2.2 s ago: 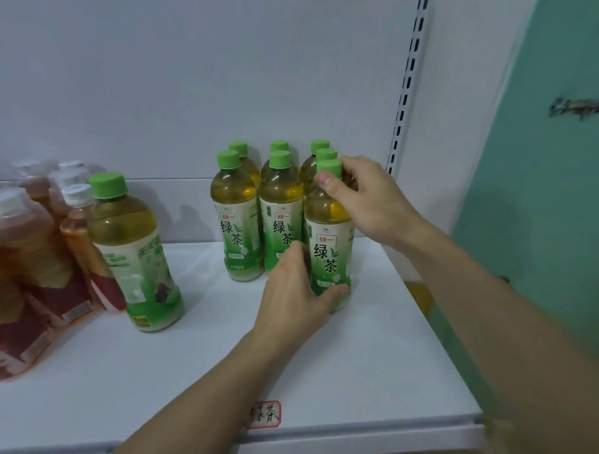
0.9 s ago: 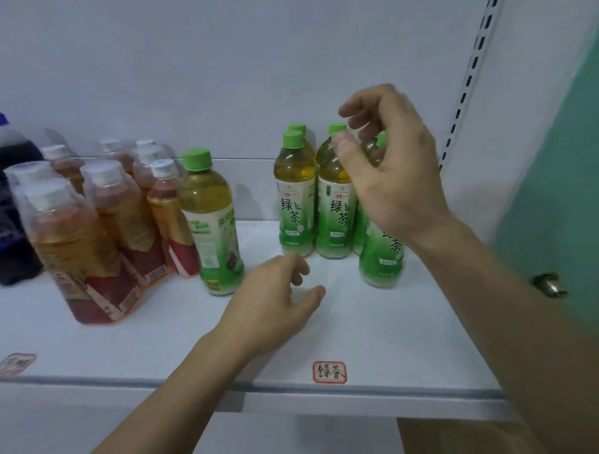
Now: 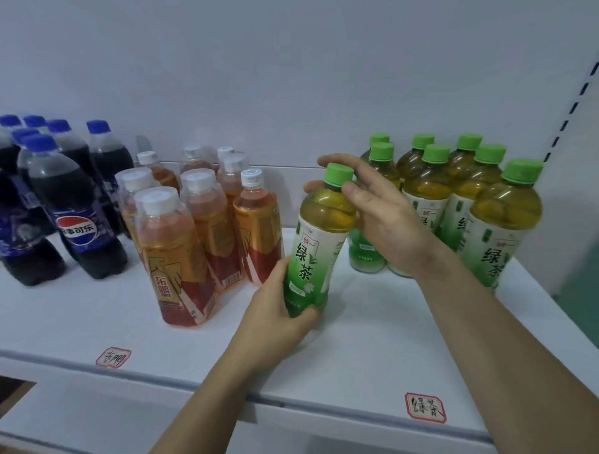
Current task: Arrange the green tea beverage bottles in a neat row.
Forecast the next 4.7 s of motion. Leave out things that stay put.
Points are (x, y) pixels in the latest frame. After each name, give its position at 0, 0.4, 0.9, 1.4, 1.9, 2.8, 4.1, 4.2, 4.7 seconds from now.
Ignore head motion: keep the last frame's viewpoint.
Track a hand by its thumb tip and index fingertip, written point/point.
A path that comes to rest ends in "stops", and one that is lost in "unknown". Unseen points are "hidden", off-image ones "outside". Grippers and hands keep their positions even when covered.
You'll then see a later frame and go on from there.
green tea bottle: (498, 229) (498, 229) (498, 229) (498, 229) (490, 240) (495, 238) hidden hidden hidden
green tea bottle: (320, 242) (365, 231) (430, 233) (425, 235) (425, 235) (424, 232) hidden hidden hidden
left hand: (322, 309)/(314, 262) (384, 290)/(364, 249) (437, 280)/(417, 247) (437, 291)/(412, 246) (439, 289)/(422, 255) (433, 314)/(410, 268) outside outside outside
right hand: (342, 185)/(322, 165) (349, 161)/(359, 159) (430, 165)/(430, 155) (579, 191)/(582, 173) (466, 288)/(463, 257) (474, 294)/(513, 235) outside outside/(5, 315) (2, 312)/(12, 307)

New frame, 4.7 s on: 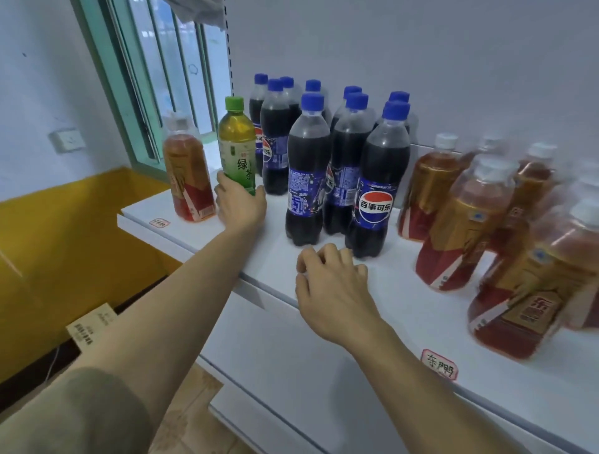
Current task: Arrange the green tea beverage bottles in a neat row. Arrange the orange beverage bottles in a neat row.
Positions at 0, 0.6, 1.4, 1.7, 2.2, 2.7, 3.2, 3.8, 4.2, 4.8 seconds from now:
green tea bottle: (238, 152) (235, 188) outside outside outside outside outside outside stops
left hand: (259, 188)/(220, 172) (244, 224)/(247, 207) outside outside outside outside outside outside (538, 372)/(517, 364) (364, 301)/(372, 291)
right hand: (303, 270)/(303, 266) (306, 246)/(301, 245) unknown

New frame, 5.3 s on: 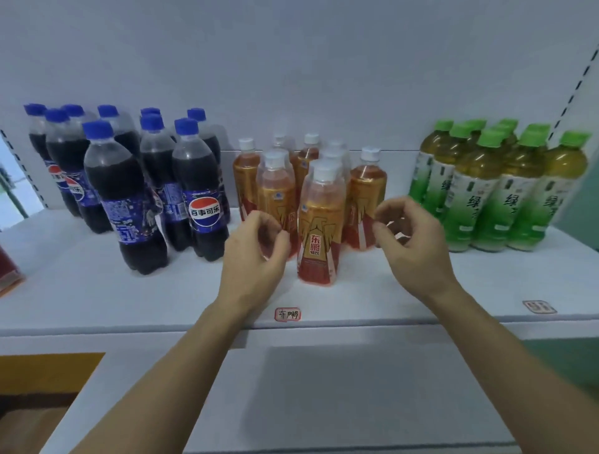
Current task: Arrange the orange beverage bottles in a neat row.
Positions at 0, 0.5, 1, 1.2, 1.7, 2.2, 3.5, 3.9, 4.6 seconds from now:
orange drink bottle with clear cup lid: (321, 225) (316, 225) (200, 234) (183, 233) (190, 232) stops
orange drink bottle with clear cup lid: (277, 201) (277, 201) (277, 201) (277, 201) (277, 201) (250, 208) stops
orange drink bottle with white cap: (365, 199) (365, 199) (365, 199) (365, 199) (365, 199) (365, 199) (370, 201) (380, 206) (430, 197)
orange drink bottle with clear cup lid: (344, 173) (344, 173) (344, 173) (344, 173) (344, 173) (344, 173) (344, 173) (344, 173) (339, 188)
left hand: (286, 232)/(281, 233) (304, 254)/(292, 250) (168, 313)/(168, 312) (207, 313)/(210, 314) (291, 272)/(295, 269) (288, 274)/(294, 270) (361, 275)/(364, 272) (360, 263)/(361, 263) (362, 260)/(360, 260)
right hand: (374, 224)/(374, 215) (292, 204)/(292, 157) (158, 207)/(160, 165) (141, 205)/(144, 158) (268, 153)/(265, 124) (229, 179)/(229, 150) (346, 182)/(350, 165) (356, 175)/(361, 171) (334, 168)/(340, 147)

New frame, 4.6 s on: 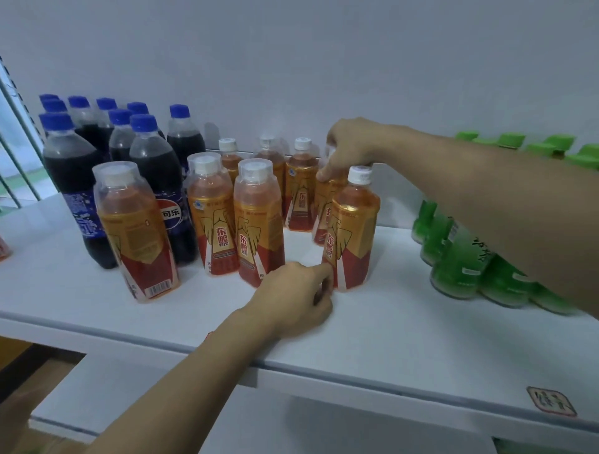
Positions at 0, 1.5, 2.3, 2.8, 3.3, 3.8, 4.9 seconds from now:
orange drink bottle with clear cup lid: (258, 223) (258, 223) (258, 223) (258, 223) (258, 223) (258, 223) (331, 200)
orange drink bottle with clear cup lid: (327, 201) (345, 193) stops
orange drink bottle with white cap: (300, 187) (300, 187) (313, 189) (301, 177) stops
orange drink bottle with clear cup lid: (271, 164) (271, 164) (271, 164) (275, 185) (282, 190) (280, 184) (280, 184)
left hand: (330, 289)/(328, 288) (369, 268)/(353, 251) (342, 267)/(340, 259) (339, 268)/(338, 260) (340, 269)/(339, 261) (341, 272)/(337, 263) (336, 250)/(319, 222)
right hand: (318, 178)/(333, 155) (309, 146)/(311, 127) (299, 173)/(302, 155) (255, 167)/(255, 144) (269, 168)/(262, 146) (245, 114)/(267, 131) (331, 189)/(318, 154)

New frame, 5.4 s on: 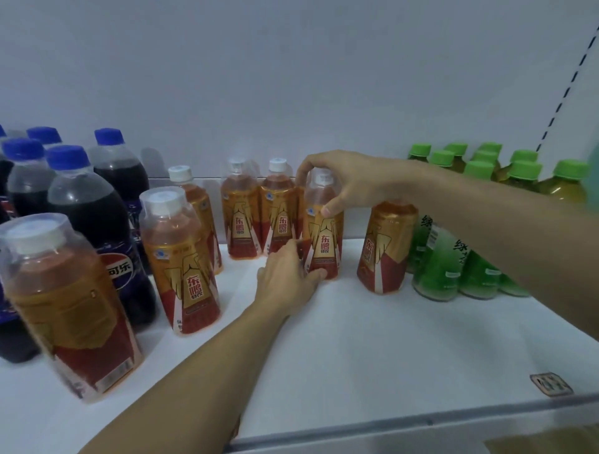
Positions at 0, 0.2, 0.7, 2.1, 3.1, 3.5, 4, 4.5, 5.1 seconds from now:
orange drink bottle with clear cup lid: (181, 262) (181, 262) (181, 262) (181, 262) (181, 262) (181, 262) (181, 268) (232, 236) (243, 231)
orange drink bottle with clear cup lid: (322, 227) (323, 227) (322, 225) (323, 241) (325, 224) (314, 233) stops
orange drink bottle with white cap: (387, 241) (387, 241) (386, 240) (282, 227) (286, 226) (279, 229) stops
left hand: (326, 269)/(305, 243) (325, 268)/(304, 244) (322, 274)/(297, 252) (280, 266)/(269, 246) (278, 280)/(269, 247) (281, 295)/(267, 281) (265, 344)/(271, 314) (250, 296)/(240, 293) (239, 269)/(222, 254)
right hand: (320, 212)/(298, 182) (320, 211)/(298, 175) (367, 195)/(380, 194) (285, 173)/(290, 151) (316, 265)/(327, 227) (334, 224)/(356, 193) (155, 264)/(127, 197) (199, 229)/(197, 171) (219, 218)/(222, 173)

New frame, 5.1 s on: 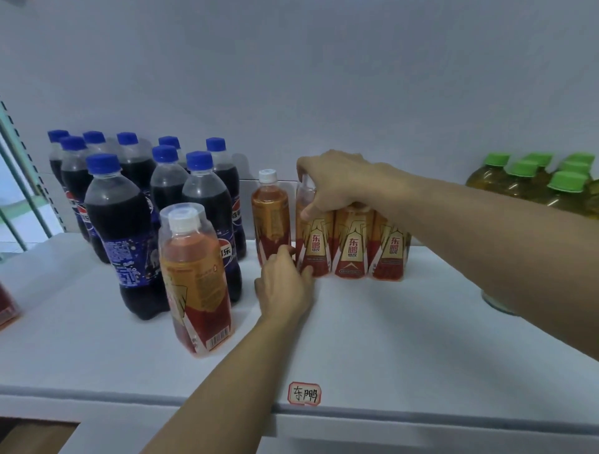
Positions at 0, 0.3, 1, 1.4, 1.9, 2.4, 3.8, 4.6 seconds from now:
orange drink bottle with clear cup lid: (195, 281) (195, 281) (195, 281) (195, 281) (195, 281) (195, 281) (195, 281) (260, 259)
orange drink bottle with white cap: (271, 217) (272, 218) (290, 153) (389, 213) (399, 253) (399, 247) (406, 254) (406, 254)
left hand: (310, 264)/(295, 250) (300, 270)/(291, 257) (290, 241)/(269, 215) (387, 277)/(372, 252) (404, 299)/(386, 271) (402, 300)/(381, 270) (281, 355)/(285, 340) (271, 325)/(254, 268)
right hand: (300, 216)/(302, 177) (244, 175)/(251, 157) (301, 57)/(295, 69) (404, 140)/(394, 147) (412, 193)/(409, 183) (420, 204)/(409, 186) (282, 237)/(281, 204) (244, 217)/(245, 169)

